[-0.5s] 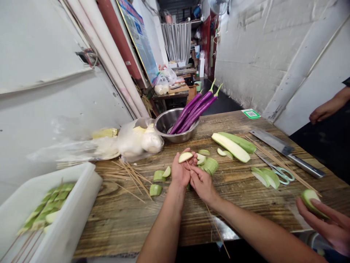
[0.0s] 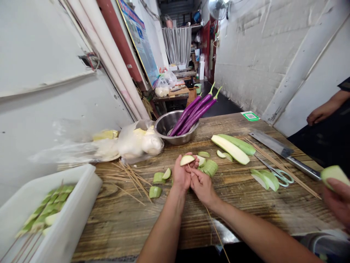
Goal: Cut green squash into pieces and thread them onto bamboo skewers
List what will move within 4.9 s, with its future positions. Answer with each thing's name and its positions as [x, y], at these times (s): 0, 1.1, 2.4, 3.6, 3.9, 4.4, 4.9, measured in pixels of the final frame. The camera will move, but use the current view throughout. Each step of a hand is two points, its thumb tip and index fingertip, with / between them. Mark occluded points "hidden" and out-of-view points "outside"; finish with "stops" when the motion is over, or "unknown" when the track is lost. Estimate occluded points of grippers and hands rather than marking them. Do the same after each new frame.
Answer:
bamboo skewer: [209, 213] [212, 214] [210, 212] [209, 210] [207, 207] [204, 196] [201, 195]
right hand: [192, 173]/[184, 168] [194, 171]/[186, 172] [193, 172]/[189, 179] stops

